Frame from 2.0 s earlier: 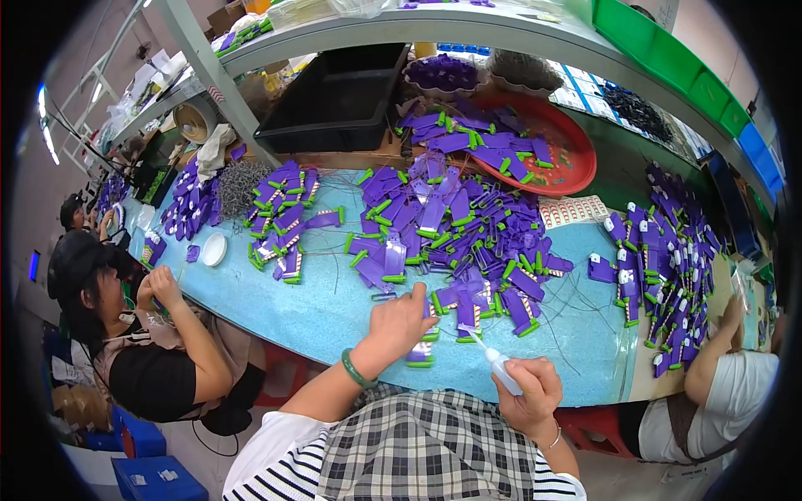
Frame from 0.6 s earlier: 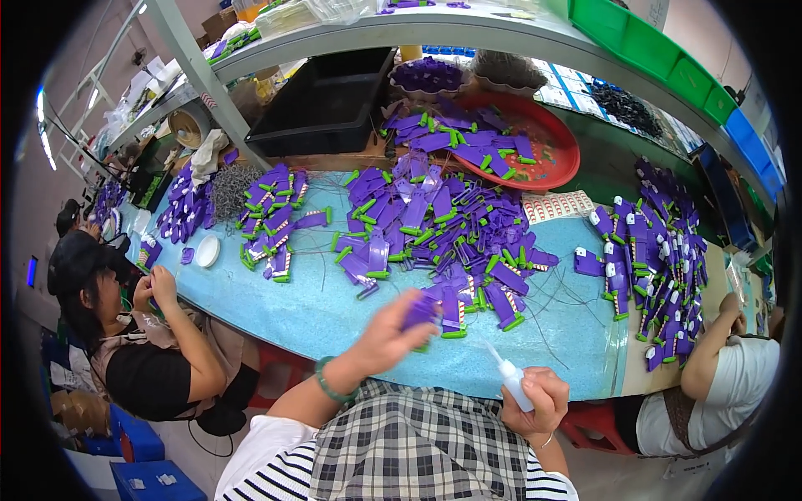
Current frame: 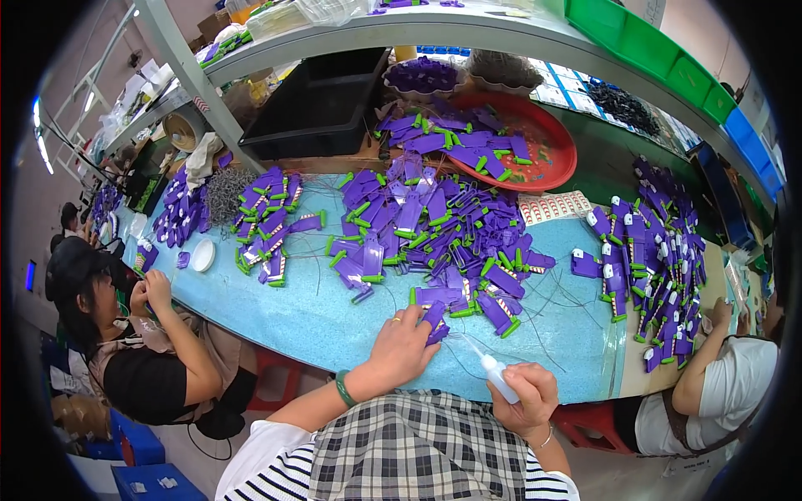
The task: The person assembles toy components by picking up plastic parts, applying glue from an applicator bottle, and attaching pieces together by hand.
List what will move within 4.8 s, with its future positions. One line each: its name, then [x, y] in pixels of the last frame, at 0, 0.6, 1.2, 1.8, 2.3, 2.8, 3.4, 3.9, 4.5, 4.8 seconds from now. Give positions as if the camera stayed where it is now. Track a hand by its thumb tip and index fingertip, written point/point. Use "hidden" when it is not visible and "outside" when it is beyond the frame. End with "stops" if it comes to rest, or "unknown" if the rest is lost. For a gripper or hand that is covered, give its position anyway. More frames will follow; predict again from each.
white glue applicator bottle: [499, 377] [489, 375] [483, 361] [476, 355] [478, 359] [476, 359] [471, 361] [468, 366] stops
bunch of purple and green toy pieces: [431, 324] [442, 346] [430, 340] [426, 340] [431, 337] [432, 338] [421, 331] stops
left hand: [435, 351]/[427, 333] [438, 359]/[444, 333] [436, 343]/[446, 328] [434, 346]/[446, 330] [440, 345]/[445, 324] [441, 349]/[449, 327] [430, 338]/[442, 317] [440, 336]/[440, 309] [432, 333]/[445, 316] [434, 341]/[450, 325]
right hand: [490, 382]/[505, 374] [481, 380]/[493, 372] [476, 366]/[483, 355] [470, 360]/[476, 346] [473, 363]/[479, 352] [472, 364]/[477, 353] [469, 367]/[471, 356] [464, 370]/[469, 360] [465, 373]/[464, 362] [464, 372]/[462, 362]

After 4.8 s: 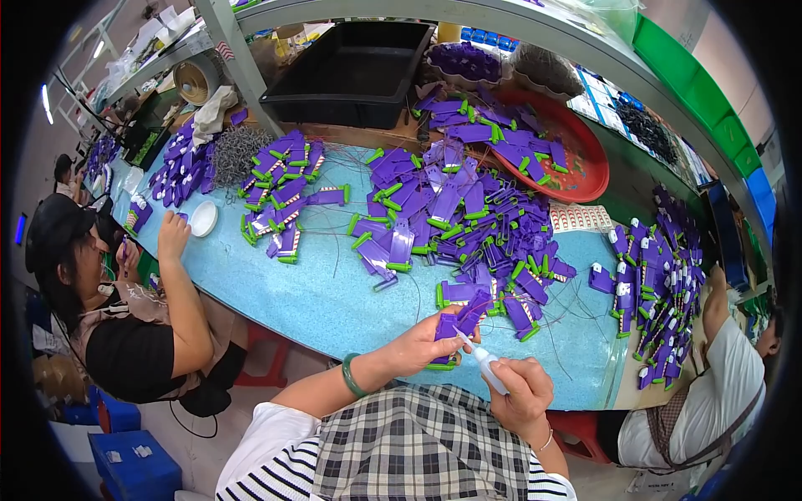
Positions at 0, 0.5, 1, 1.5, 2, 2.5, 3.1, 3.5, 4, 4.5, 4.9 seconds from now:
white glue applicator bottle: [490, 369] [489, 374] [493, 367] [504, 366] [513, 374] [526, 382] [517, 381] stops
bunch of purple and green toy pieces: [456, 328] [461, 317] [447, 297] [274, 158] hidden hidden hidden hidden hidden hidden hidden
bunch of purple and green toy pieces: hidden hidden hidden hidden [469, 289] [491, 309] [476, 316] [472, 311] [473, 295] [479, 321] [475, 319]
left hand: [464, 341]/[477, 324] [468, 333]/[470, 308] [447, 305]/[447, 282] [276, 169]/[258, 147] [454, 311]/[465, 284] [487, 320]/[493, 307] [464, 339]/[466, 325] [463, 328]/[464, 311] [456, 318]/[464, 282] [461, 330]/[462, 318] [459, 330]/[455, 318]
right hand: [488, 374]/[494, 365] [487, 377]/[493, 370] [493, 370]/[495, 361] [497, 368]/[507, 362] [502, 377]/[518, 371] [514, 385]/[535, 384] [506, 385]/[524, 380] [511, 383]/[532, 379] [506, 380]/[526, 375] stops

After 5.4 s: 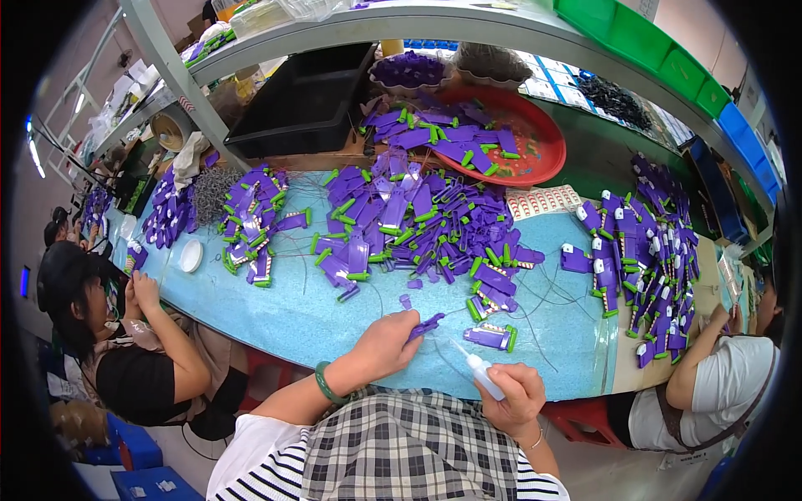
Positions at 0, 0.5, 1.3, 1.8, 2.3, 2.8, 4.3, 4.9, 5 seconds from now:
white glue applicator bottle: [484, 374] [477, 363] [470, 359] [469, 363] [470, 364] [471, 366] [460, 371] [451, 371] [450, 368]
left hand: [419, 340]/[414, 326] [438, 346]/[445, 337] [438, 349]/[445, 335] [443, 345]/[446, 328] [421, 330]/[435, 313] [427, 334]/[433, 310] unknown
right hand: [475, 380]/[489, 373] [471, 369]/[480, 360] [465, 364]/[469, 353] [464, 367]/[467, 358] [466, 368]/[472, 359] [463, 370]/[470, 362] [456, 375]/[456, 368] stops

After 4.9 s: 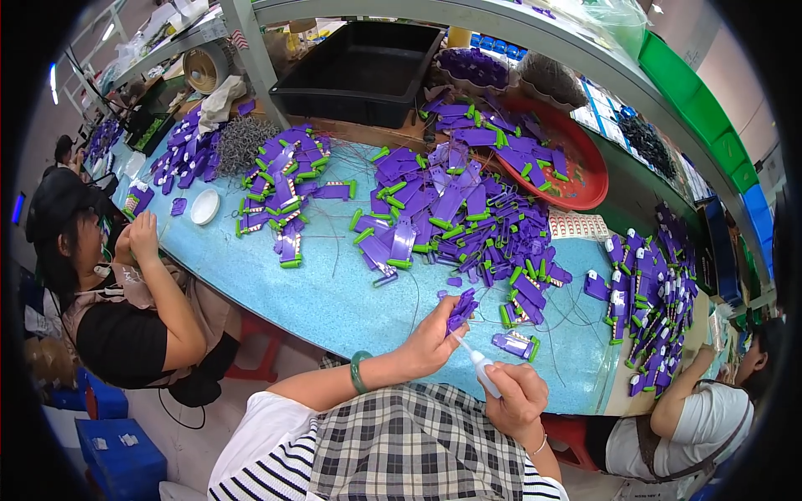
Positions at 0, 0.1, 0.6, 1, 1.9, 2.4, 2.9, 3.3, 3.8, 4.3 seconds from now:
white glue applicator bottle: [486, 373] [485, 370] [500, 371] [512, 378] [540, 396] [548, 403] [539, 407] [529, 402] [533, 400] [533, 393]
bunch of purple and green toy pieces: [460, 313] [456, 311] [284, 147] hidden hidden hidden hidden hidden hidden hidden
bunch of purple and green toy pieces: hidden hidden hidden [541, 292] [550, 300] [527, 306] [495, 376] [492, 347] [520, 318] [527, 313]
left hand: [466, 326]/[465, 304] [460, 323]/[460, 296] [287, 159]/[273, 139] [394, 216]/[395, 202] [528, 313]/[534, 299] [513, 321]/[514, 307] [478, 381]/[486, 372] [468, 359]/[475, 342] [500, 329]/[506, 313] [496, 329]/[512, 308]
right hand: [482, 377]/[488, 371] [483, 376]/[490, 369] [492, 373]/[503, 364] [501, 379]/[520, 376] [528, 394]/[550, 396] [534, 400]/[557, 403] [529, 405]/[550, 407] [519, 400]/[540, 402] [521, 399]/[543, 400] [521, 394]/[542, 392]

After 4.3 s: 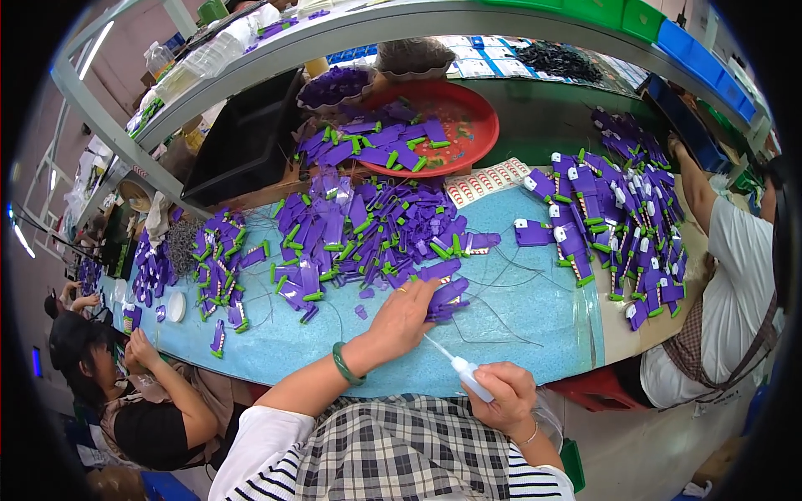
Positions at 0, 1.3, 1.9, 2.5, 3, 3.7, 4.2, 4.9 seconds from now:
white glue applicator bottle: [471, 378] [438, 352] [439, 361] [434, 360] [429, 364] [428, 367] [431, 371] [430, 374]
bunch of purple and green toy pieces: [442, 297] [382, 339] [376, 337] [392, 338] [372, 336] [383, 330] [370, 330] [362, 322]
left hand: [430, 322]/[434, 296] [402, 359]/[413, 328] [400, 354]/[406, 322] [411, 358]/[408, 326] [393, 354]/[405, 320] [403, 353]/[403, 315] [396, 349]/[400, 310] [394, 339]/[382, 300]
right hand: [463, 381]/[475, 376] [436, 356]/[435, 344] [436, 364]/[433, 357] [432, 365]/[428, 356] [428, 368]/[425, 359] [429, 370]/[424, 363] [430, 374]/[427, 368] [428, 377]/[424, 371]

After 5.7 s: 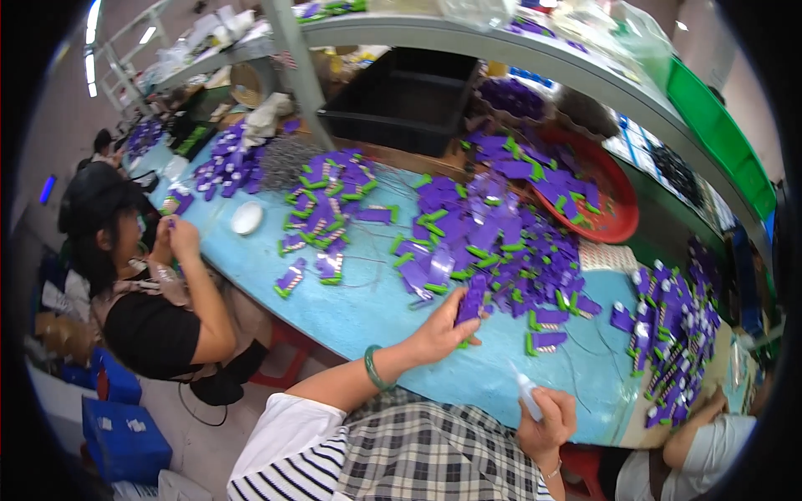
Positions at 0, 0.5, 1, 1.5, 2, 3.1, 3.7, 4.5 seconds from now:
white glue applicator bottle: [530, 397] [532, 396] [534, 404] [553, 414] [563, 419] [554, 419] [547, 392] [546, 394]
bunch of purple and green toy pieces: [471, 304] [318, 167] hidden hidden hidden hidden hidden hidden
bunch of purple and green toy pieces: [549, 318] [549, 318] [555, 318] [569, 324] [567, 343] [532, 353] [509, 355] [508, 355]
left hand: [475, 321]/[476, 291] [319, 177]/[307, 154] [533, 322]/[540, 317] [549, 334]/[551, 324] [546, 348]/[556, 333] [527, 362]/[532, 343] [512, 364]/[527, 350] [509, 364]/[526, 353]
right hand: [520, 400]/[532, 392] [523, 398]/[538, 390] [525, 405]/[542, 403] [542, 414]/[563, 413] [551, 419]/[572, 419] [543, 419]/[563, 417] [537, 395]/[555, 386] [536, 396]/[554, 389]

